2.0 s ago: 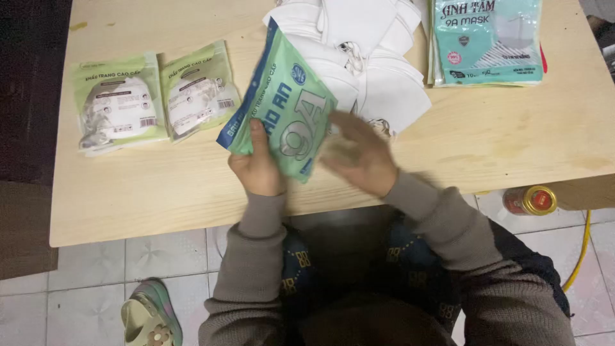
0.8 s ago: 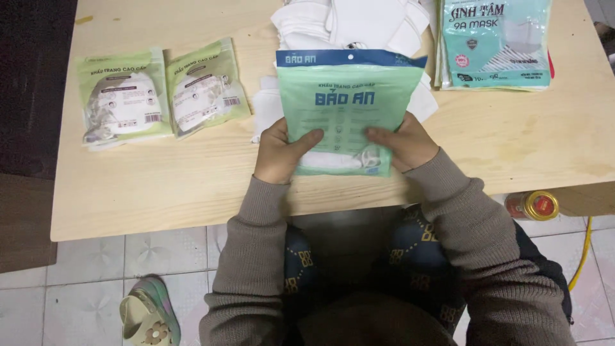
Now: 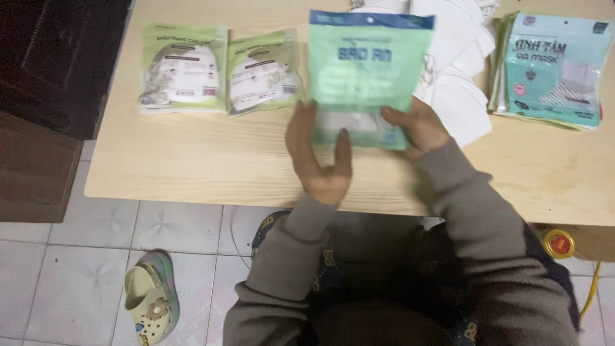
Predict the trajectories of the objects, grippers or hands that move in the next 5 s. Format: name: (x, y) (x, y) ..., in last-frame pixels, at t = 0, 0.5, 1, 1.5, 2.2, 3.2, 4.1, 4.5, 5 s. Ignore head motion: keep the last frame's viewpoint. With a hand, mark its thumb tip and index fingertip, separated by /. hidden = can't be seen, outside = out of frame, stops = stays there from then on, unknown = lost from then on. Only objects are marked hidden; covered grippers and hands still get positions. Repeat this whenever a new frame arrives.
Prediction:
green Bao An mask package: (365, 80) (294, 57) (212, 74) stops
small stack of white masks: (292, 118) (292, 118) (292, 118) (292, 118) (326, 111) (353, 99) (316, 128) (317, 131) (300, 119)
white folded mask: hidden hidden hidden hidden hidden hidden (331, 105) (328, 109) (344, 120)
left hand: (338, 128)/(311, 107) (367, 141)/(350, 126) (331, 133)/(311, 115) (257, 112)/(255, 106) (245, 122)/(243, 115) (294, 105)/(288, 89) (290, 126)/(297, 119) (290, 124)/(298, 119) (282, 118)/(291, 112)
right hand: (373, 106)/(375, 83) (314, 74)/(318, 67) (320, 75)/(327, 51) (357, 121)/(357, 103) (337, 117)/(342, 97) (356, 102)/(353, 99) (350, 107)/(348, 76) (345, 103)/(344, 87) (350, 97)/(353, 85)

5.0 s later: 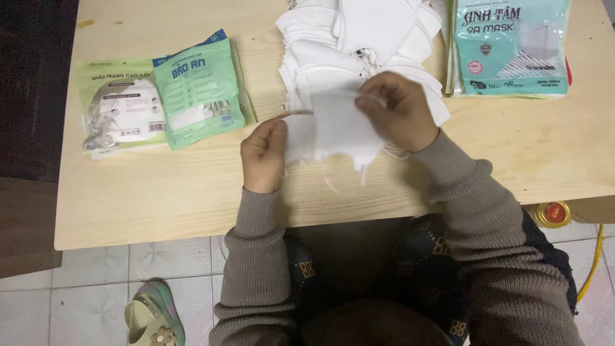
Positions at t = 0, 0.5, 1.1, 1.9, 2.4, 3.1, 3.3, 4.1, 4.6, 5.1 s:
small stack of white masks: (299, 137) (324, 145) (320, 145) (306, 146) (320, 144) (320, 144) (297, 137) (279, 135) (305, 143) (310, 142)
white folded mask: (346, 127) (332, 146) hidden hidden hidden hidden hidden hidden hidden hidden
white folded mask: hidden hidden hidden (335, 100) (336, 143) hidden hidden hidden hidden hidden
white folded mask: hidden hidden hidden hidden hidden hidden (330, 104) (347, 96) (327, 139) hidden
left hand: (282, 124)/(291, 118) (290, 126)/(300, 117) (291, 128)/(298, 118) (281, 129)/(289, 125) (286, 123)/(296, 115) (294, 125)/(297, 114) (275, 122)/(280, 111) (266, 124)/(268, 112) (280, 120)/(291, 110) (295, 123)/(296, 111)
right hand: (353, 103)/(356, 91) (338, 123)/(337, 116) (336, 118)/(337, 109) (360, 82)/(359, 76) (336, 128)/(335, 117) (330, 122)/(334, 114) (343, 100)/(347, 89) (367, 77)/(373, 77) (324, 125)/(331, 119) (325, 125)/(333, 120)

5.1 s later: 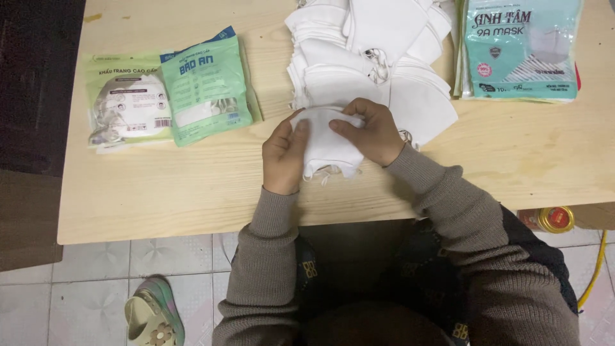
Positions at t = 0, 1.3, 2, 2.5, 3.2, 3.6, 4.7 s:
small stack of white masks: (329, 141) (285, 130) (319, 136) (323, 140) (286, 130) (282, 129) (289, 130)
white folded mask: hidden (354, 82) (329, 132) hidden hidden hidden hidden
left hand: (304, 121)/(305, 109) (252, 121)/(262, 132) (282, 121)/(289, 112) (290, 132)/(295, 121) (254, 122)/(253, 108) (244, 121)/(245, 107) (254, 122)/(254, 107)
right hand: (333, 124)/(341, 120) (383, 72)/(389, 74) (345, 117)/(349, 108) (338, 126)/(347, 90) (351, 102)/(357, 80) (356, 101)/(360, 94) (357, 109)/(359, 99)

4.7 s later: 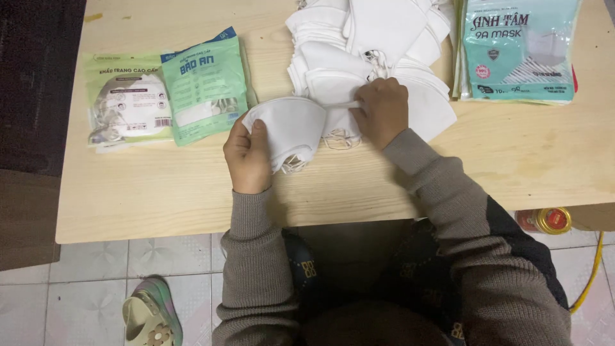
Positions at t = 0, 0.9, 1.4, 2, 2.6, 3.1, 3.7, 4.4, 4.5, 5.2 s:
small stack of white masks: (289, 131) (328, 144) (330, 144) (294, 134) (291, 132) (292, 134) (294, 135) (327, 141) stops
left hand: (255, 122)/(255, 107) (289, 125)/(301, 114) (298, 125)/(304, 112) (261, 120)/(265, 108) (261, 120)/(261, 110) (260, 120)/(259, 110) (264, 120)/(264, 110) (295, 123)/(300, 110) (293, 124)/(298, 111) (300, 127)/(300, 111)
right hand: (356, 110)/(359, 100) (341, 123)/(339, 120) (336, 126)/(337, 121) (354, 107)/(361, 79) (366, 86)/(368, 77) (359, 102)/(365, 77) (361, 90)/(365, 90) (334, 114)/(339, 105) (332, 116)/(340, 109) (328, 113)/(336, 106)

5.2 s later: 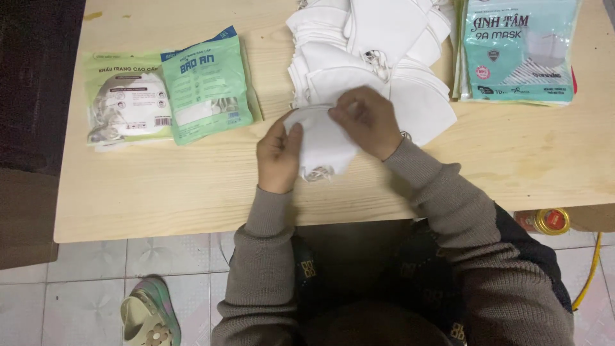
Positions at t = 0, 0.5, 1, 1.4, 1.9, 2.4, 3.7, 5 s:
small stack of white masks: (324, 140) (314, 140) (309, 137) (321, 140) (316, 144) (316, 143) (324, 141) (325, 141)
white folded mask: hidden (338, 90) (357, 74) (332, 138) hidden hidden hidden hidden
left hand: (301, 127)/(300, 111) (283, 127)/(268, 101) (283, 131)/(285, 117) (295, 121)/(298, 118) (291, 126)/(292, 121) stops
right hand: (329, 112)/(336, 106) (358, 104)/(363, 66) (382, 66)/(385, 62) (338, 124)/(340, 121) (352, 101)/(355, 74) (350, 101)/(355, 82) (335, 125)/(336, 118) (341, 117)/(342, 107)

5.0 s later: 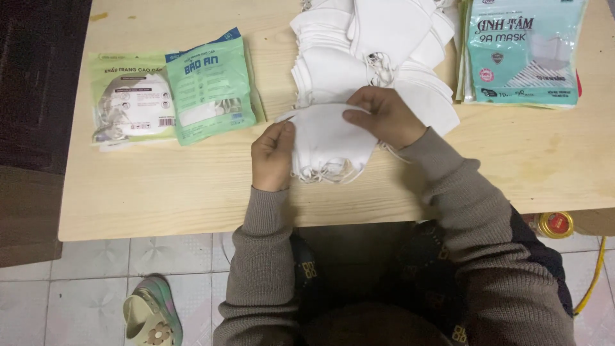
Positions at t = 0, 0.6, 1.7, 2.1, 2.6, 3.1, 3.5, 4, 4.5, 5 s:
small stack of white masks: (328, 141) (318, 141) (327, 153) (339, 159) (344, 152) (343, 155) stops
white folded mask: hidden hidden hidden hidden (371, 33) (382, 39) (355, 151) (344, 152) hidden hidden
left hand: (292, 126)/(298, 121) (291, 124)/(295, 121) (302, 133)/(307, 131) (316, 139)/(319, 137) (317, 131)/(319, 127) (321, 131)/(322, 126) (308, 133)/(313, 126) (308, 130)/(318, 126) (311, 132)/(317, 127) (316, 135)/(321, 133)
right hand: (344, 117)/(345, 107) (352, 95)/(355, 83) (350, 97)/(366, 108) (367, 56)/(371, 36) (369, 51)/(389, 12) (376, 56)/(399, 33) (348, 133)/(345, 129) (334, 133)/(338, 130) (331, 83)/(330, 70) (319, 76)/(320, 67)

